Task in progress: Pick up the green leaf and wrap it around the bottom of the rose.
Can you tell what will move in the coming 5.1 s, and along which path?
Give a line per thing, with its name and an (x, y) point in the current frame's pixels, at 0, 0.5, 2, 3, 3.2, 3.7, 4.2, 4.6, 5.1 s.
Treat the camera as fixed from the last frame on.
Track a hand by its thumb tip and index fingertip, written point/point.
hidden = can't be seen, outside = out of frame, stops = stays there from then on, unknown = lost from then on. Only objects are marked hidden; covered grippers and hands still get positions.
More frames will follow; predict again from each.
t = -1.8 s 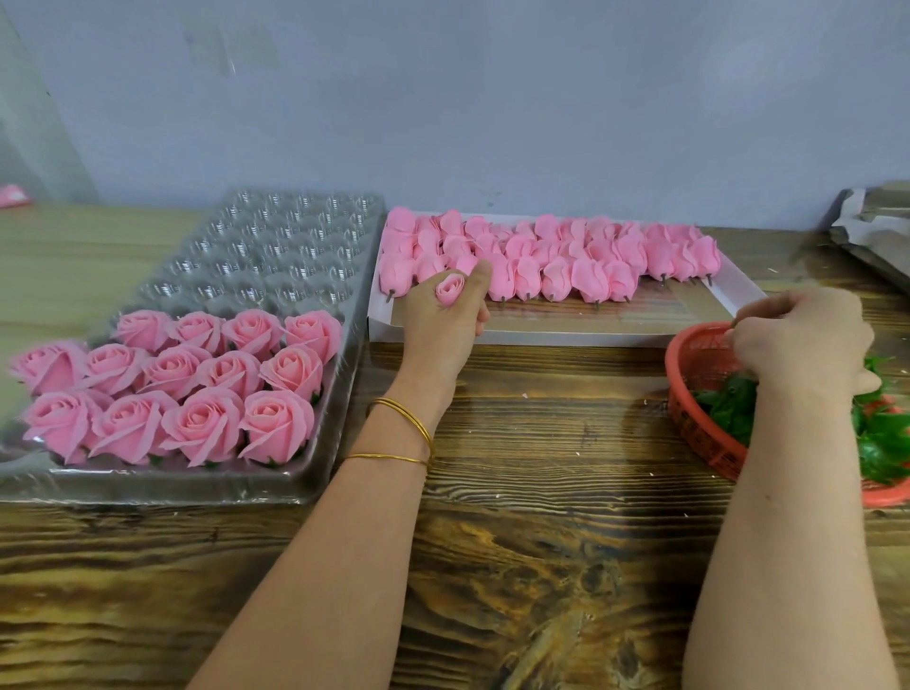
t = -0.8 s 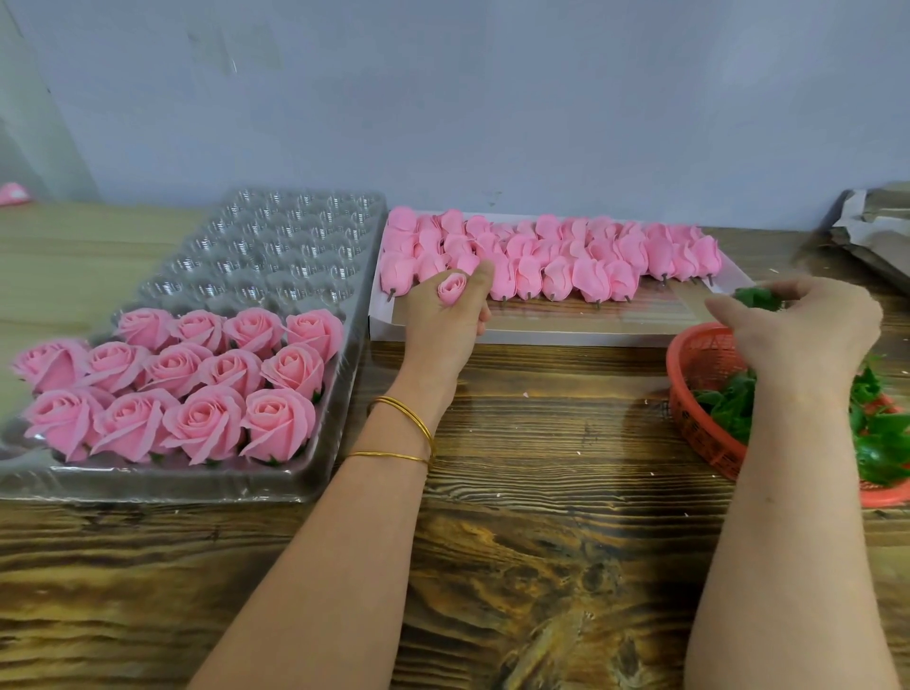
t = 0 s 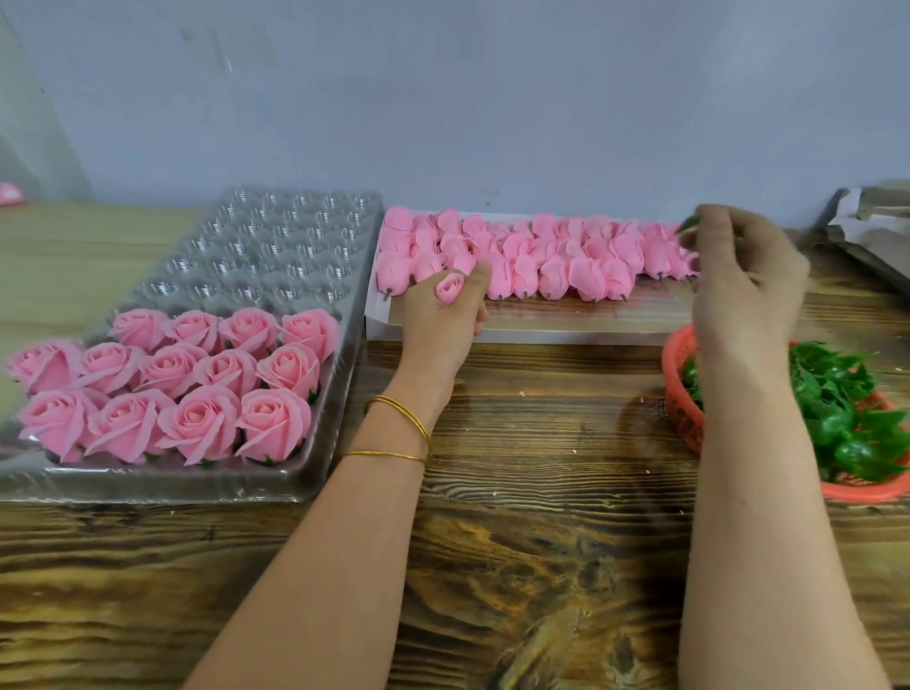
green leaf calyx: (690, 228) (526, 269) (475, 310) stops
left hand: (480, 260)/(482, 300) (482, 263)/(489, 302) (440, 238)/(463, 289) (454, 244)/(474, 293) (454, 245)/(476, 294) (466, 247)/(483, 299) (469, 249)/(496, 282) (469, 246)/(502, 265) (472, 248)/(507, 274)
right hand: (714, 217)/(688, 217) (537, 268)/(520, 249) (483, 324)/(467, 292) (472, 331)/(467, 302) (470, 335)/(472, 302) (466, 342)/(474, 308) (473, 339)/(470, 307) (485, 328)/(472, 305) (478, 317)/(461, 300)

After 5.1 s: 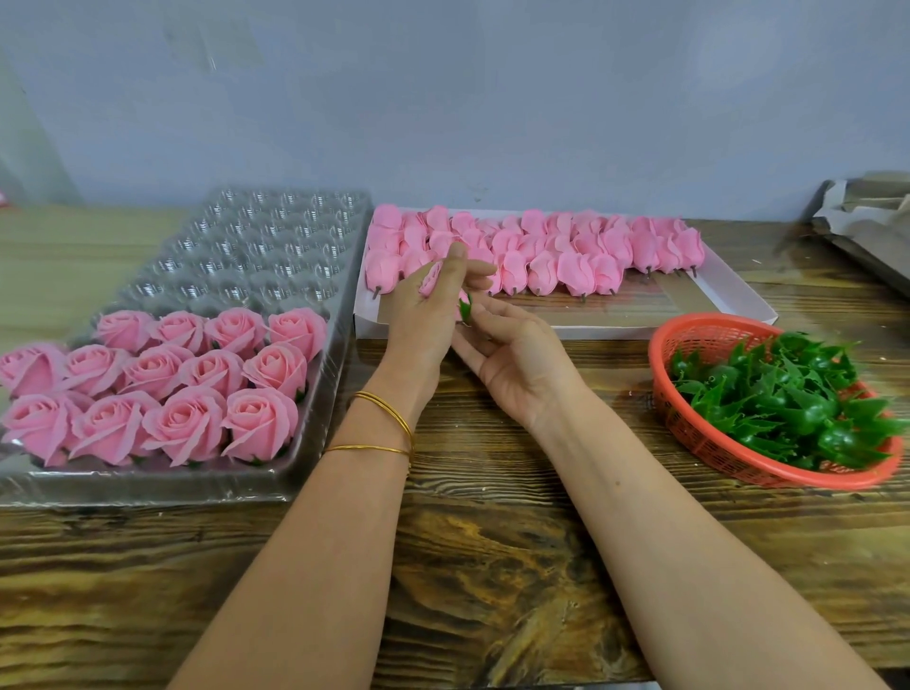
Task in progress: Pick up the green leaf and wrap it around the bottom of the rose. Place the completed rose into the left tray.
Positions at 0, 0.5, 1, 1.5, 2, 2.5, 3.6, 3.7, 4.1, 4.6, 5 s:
pink rose head: (439, 287) (443, 287) (443, 288) (438, 289) (442, 289) (442, 294) (474, 280) (469, 283) (459, 292) stops
green leaf calyx: (465, 309) (461, 312) (464, 307) (459, 312) (455, 315) (448, 321) (465, 304) (461, 308) hidden hidden hidden
left hand: (458, 244)/(493, 270) (462, 237)/(498, 254) (464, 245)/(492, 285) (455, 247)/(468, 295) (478, 244)/(494, 261) (472, 254)/(498, 272) (523, 303)/(488, 288) (519, 305)/(497, 294) (508, 305)/(506, 288) (503, 293)/(506, 294) (501, 277)/(503, 293)
right hand: (465, 313)/(449, 296) (459, 309)/(453, 299) (456, 318)/(454, 291) (463, 315)/(458, 291) (456, 317)/(440, 295) (449, 333)/(443, 304) (467, 331)/(463, 309) (464, 333)/(459, 304) (456, 345)/(454, 297) (457, 344)/(489, 296) (459, 342)/(476, 291)

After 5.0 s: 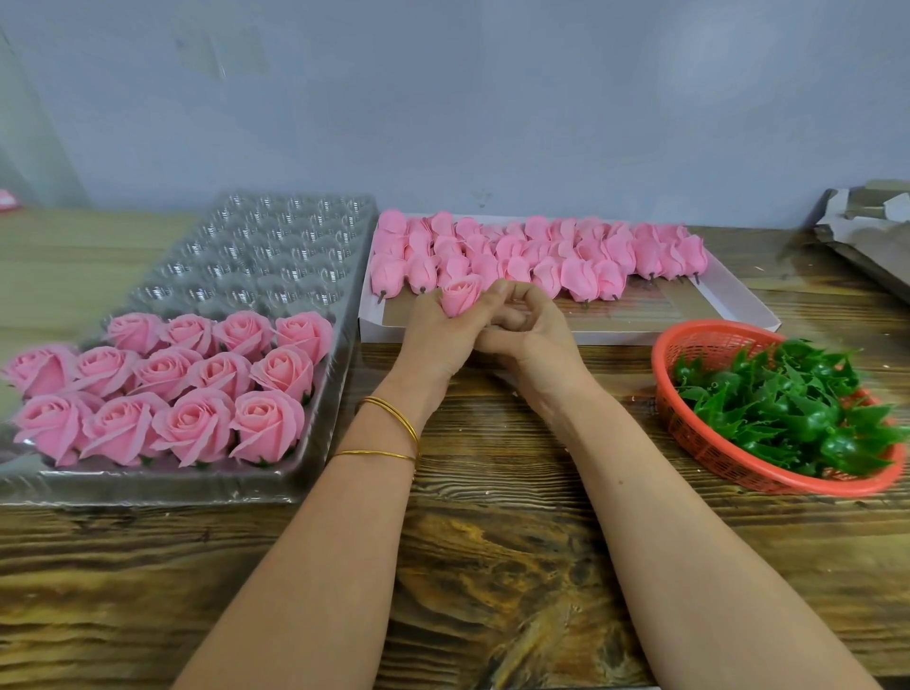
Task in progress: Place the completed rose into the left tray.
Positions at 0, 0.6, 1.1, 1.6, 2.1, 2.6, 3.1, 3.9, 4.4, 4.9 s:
pink rose head: (459, 296) (472, 298) (458, 298) (465, 294) (464, 296) (484, 309) (481, 305) (475, 310) (470, 307) (466, 301)
left hand: (505, 283)/(507, 299) (507, 281)/(503, 313) (479, 284)/(491, 286) (461, 291)/(471, 287) (480, 295)/(488, 311) (514, 331)/(505, 331) (511, 326)/(500, 327) (495, 304)/(506, 307) (483, 302)/(496, 313) (498, 288)/(514, 285)
right hand: (464, 346)/(481, 296) (496, 265)/(488, 265) (431, 276)/(426, 287) (428, 292)/(435, 280) (435, 306)/(441, 322) (480, 279)/(466, 278) (470, 305)/(457, 292) (472, 273)/(453, 283) (474, 269)/(442, 287) (479, 274)/(448, 279)

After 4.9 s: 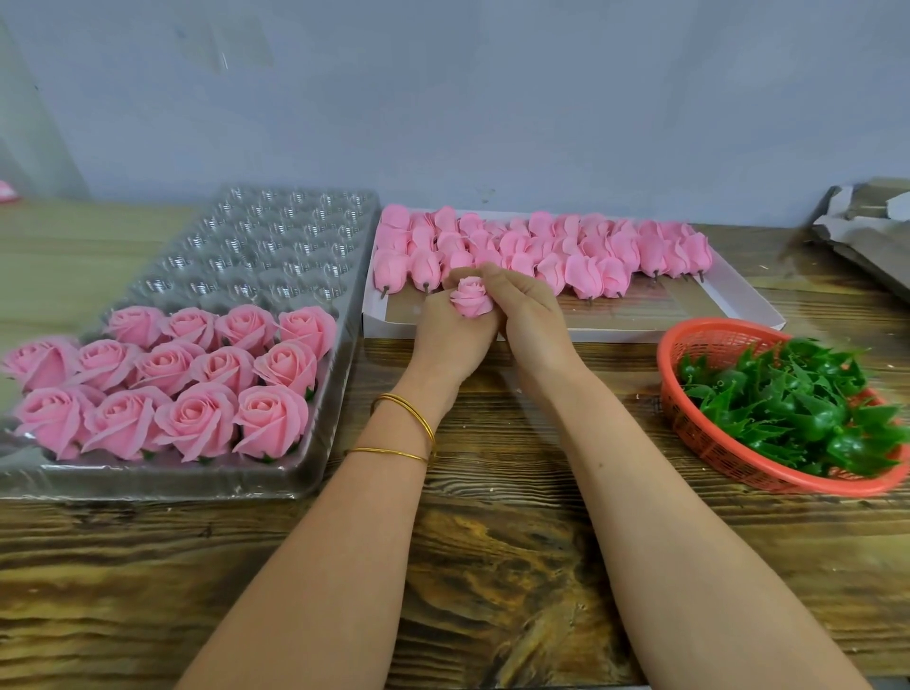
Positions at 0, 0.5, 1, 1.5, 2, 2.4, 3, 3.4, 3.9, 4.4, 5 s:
pink rose head: (471, 296) (477, 299) (479, 308) (484, 308) (485, 303) (481, 300) (467, 300) (466, 297) (476, 301) (487, 310) (480, 299)
left hand: (503, 283)/(520, 281) (499, 290)/(508, 304) (499, 308)/(519, 311) (498, 304)/(514, 304) (494, 309)/(507, 313) (492, 309)/(504, 312) (493, 287)/(506, 298) (496, 291)/(504, 300) (507, 301)/(521, 300) (509, 315)/(515, 319) (512, 301)/(518, 303)
right hand: (484, 269)/(452, 274) (491, 280)/(467, 274) (467, 286)/(463, 288) (467, 301)/(461, 296) (447, 301)/(443, 286) (444, 305)/(446, 290) (465, 273)/(446, 280) (477, 278)/(448, 271) (486, 292)/(454, 283) (483, 294)/(465, 289) (482, 277)/(464, 278)

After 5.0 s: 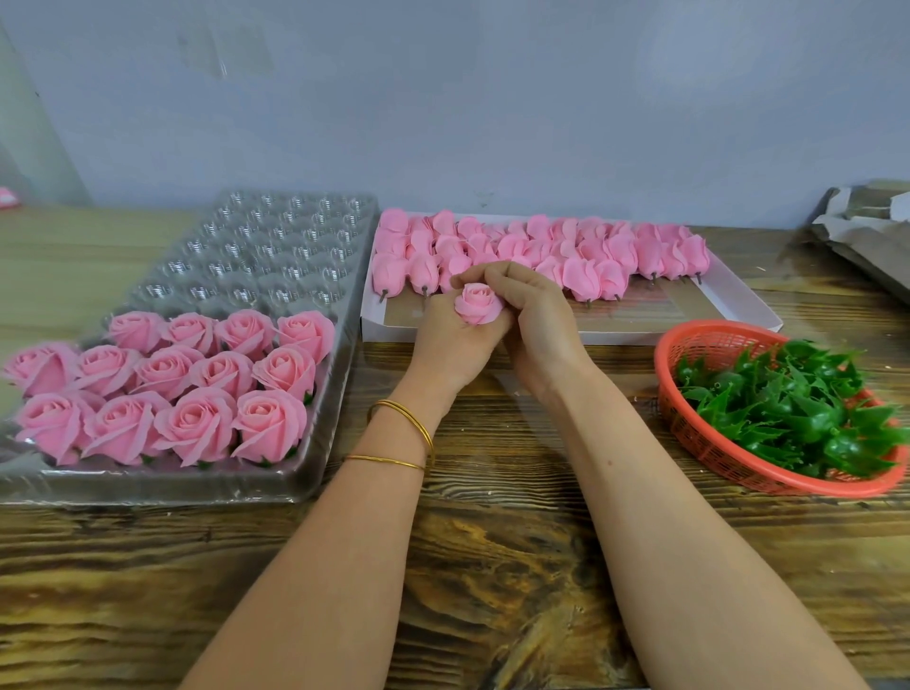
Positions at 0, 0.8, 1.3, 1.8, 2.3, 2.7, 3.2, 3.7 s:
pink rose head: (478, 303) (439, 271) (444, 274) (445, 272) (443, 285) (447, 294) (448, 291) (415, 216)
left hand: (509, 304)/(516, 307) (486, 264)/(478, 274) (492, 267)/(476, 272) (502, 265)/(454, 216) (492, 267)/(444, 224) (473, 275)/(474, 273) (460, 276)/(463, 281) (419, 199)/(425, 213)
right hand: (480, 281)/(462, 282) (455, 318)/(431, 295) (456, 316)/(438, 296) (455, 318)/(442, 303) (462, 314)/(461, 304) (465, 325)/(447, 286) (460, 320)/(474, 281) (448, 302)/(475, 263)

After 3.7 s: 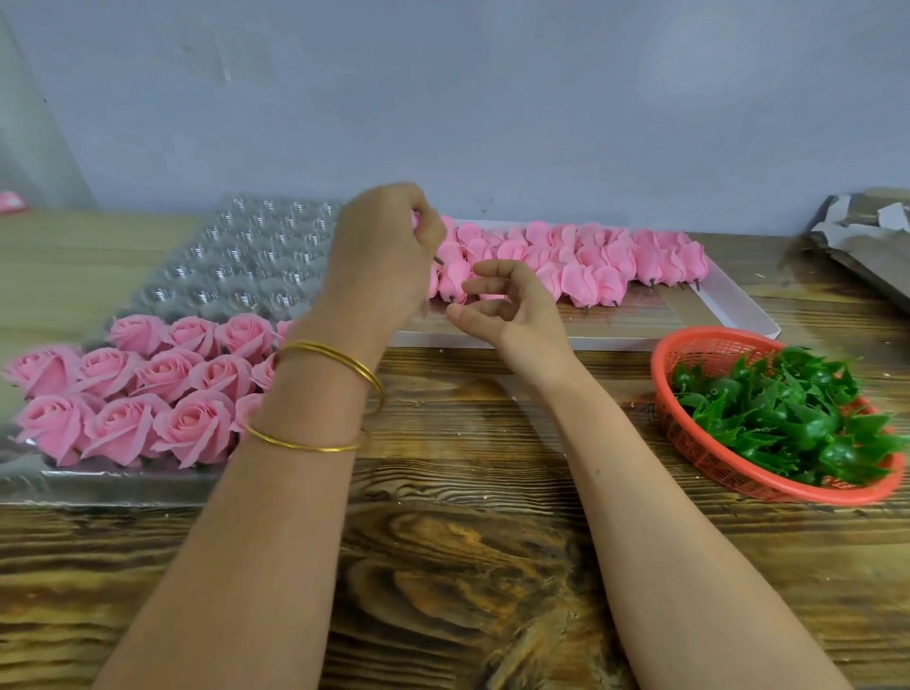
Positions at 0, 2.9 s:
left hand: (417, 205)/(423, 219) (308, 102)/(300, 116)
right hand: (446, 307)/(473, 269) (521, 284)/(522, 270)

